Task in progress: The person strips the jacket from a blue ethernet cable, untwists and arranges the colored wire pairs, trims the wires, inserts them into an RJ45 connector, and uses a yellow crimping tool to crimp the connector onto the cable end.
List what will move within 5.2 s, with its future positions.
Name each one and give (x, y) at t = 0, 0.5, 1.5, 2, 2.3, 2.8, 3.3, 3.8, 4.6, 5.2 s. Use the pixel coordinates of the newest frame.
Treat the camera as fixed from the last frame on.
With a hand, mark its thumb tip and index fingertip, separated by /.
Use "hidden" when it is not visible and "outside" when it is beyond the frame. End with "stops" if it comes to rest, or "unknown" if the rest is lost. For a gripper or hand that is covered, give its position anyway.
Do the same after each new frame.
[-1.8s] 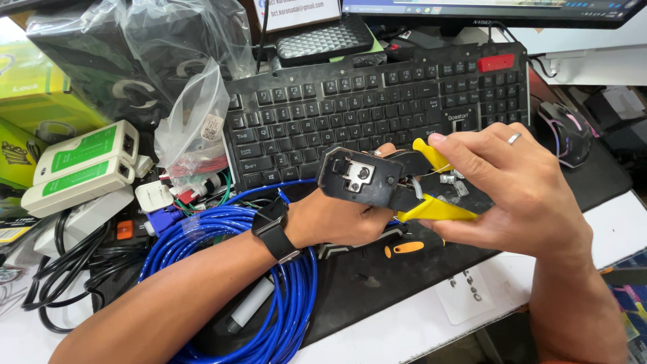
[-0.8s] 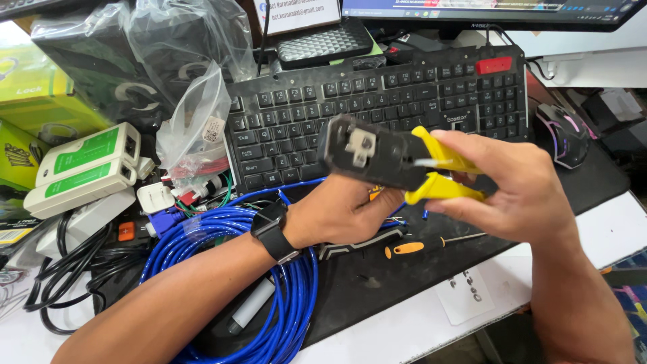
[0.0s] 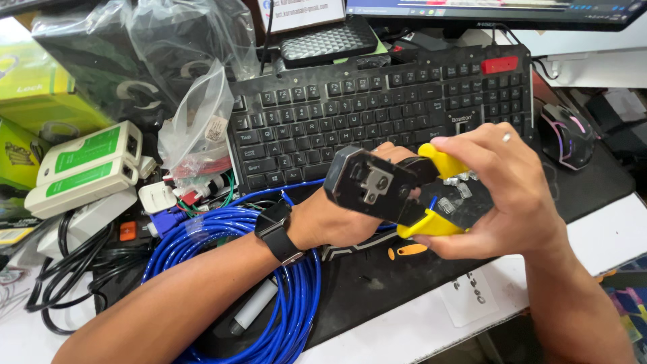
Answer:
yellow-handled crimping tool: (409, 194) (421, 251) (396, 279) stops
left hand: (414, 197)/(425, 185) (389, 162)/(408, 180) (401, 152)/(413, 138) (402, 159)/(416, 149) (418, 183)/(425, 170) (416, 175)/(420, 159) (413, 167)/(401, 187) (409, 164)/(408, 177) (418, 181)/(396, 200) (391, 145)/(385, 169)
right hand: (418, 225)/(439, 144) (471, 274)/(424, 195) (420, 232)/(421, 227) (436, 168)/(423, 169) (450, 151)/(440, 162) (440, 183)/(432, 175) (433, 184)/(424, 196) (423, 191)/(438, 208) (418, 183)/(419, 188) (420, 245)/(410, 224)

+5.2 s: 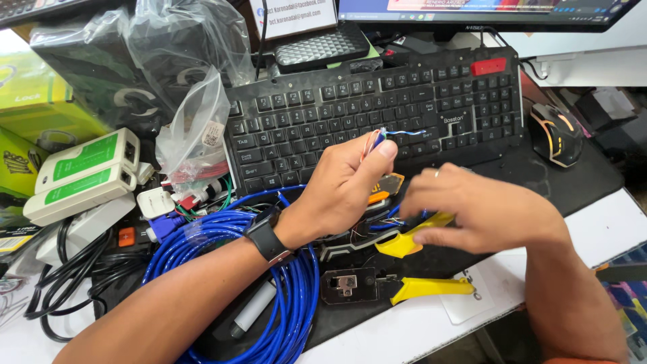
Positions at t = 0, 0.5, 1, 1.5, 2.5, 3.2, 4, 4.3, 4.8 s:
yellow-handled crimping tool: (392, 278) (390, 276) (430, 244) (408, 176) (396, 158) (394, 156) (488, 118) (420, 251) (382, 264)
left hand: (385, 146)/(381, 170) (384, 142)/(406, 147) (403, 157)/(389, 176) (404, 185)/(410, 174) (402, 167)/(415, 159) (388, 166)/(410, 163) (396, 161)/(403, 175) (385, 148)/(396, 160) (402, 168)/(404, 156)
right hand: (417, 245)/(406, 224) (419, 247)/(396, 229) (495, 299)/(430, 195) (415, 217)/(463, 130) (409, 211)/(448, 142) (408, 213)/(444, 151) (516, 194)/(449, 133) (456, 279)/(409, 203) (414, 288)/(379, 225)

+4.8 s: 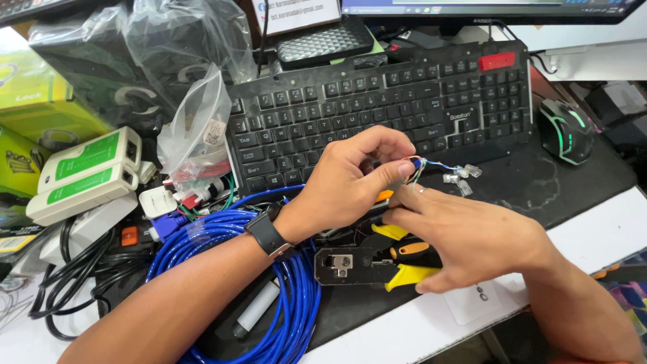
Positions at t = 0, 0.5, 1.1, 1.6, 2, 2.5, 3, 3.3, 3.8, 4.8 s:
left hand: (406, 166)/(409, 154) (409, 167)/(422, 168) (417, 208)/(403, 167) (422, 196)/(425, 172) (398, 167)/(409, 167) (408, 181)/(411, 187) (403, 181)/(411, 198) (408, 192)/(415, 209) (413, 208)/(417, 224) (413, 192)/(422, 203)
right hand: (419, 288)/(383, 223) (490, 154)/(480, 164) (433, 178)/(440, 186) (443, 163)/(442, 174) (448, 183)/(431, 180) (427, 175)/(449, 175) (444, 167)/(432, 161) (454, 178)/(439, 179) (447, 191)/(434, 199) (433, 181)/(436, 164)

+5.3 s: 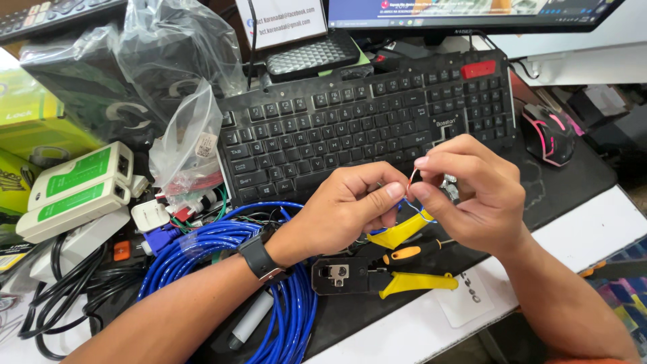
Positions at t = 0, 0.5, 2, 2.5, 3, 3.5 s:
left hand: (400, 189)/(409, 201) (396, 181)/(404, 185) (406, 196)/(406, 204) (407, 198)/(407, 205) (405, 191)/(406, 199) (408, 211)/(408, 219)
right hand: (414, 185)/(425, 163) (429, 181)/(437, 169) (423, 180)/(422, 172) (442, 193)/(434, 193) (435, 180)/(428, 165) (420, 188)/(413, 193)

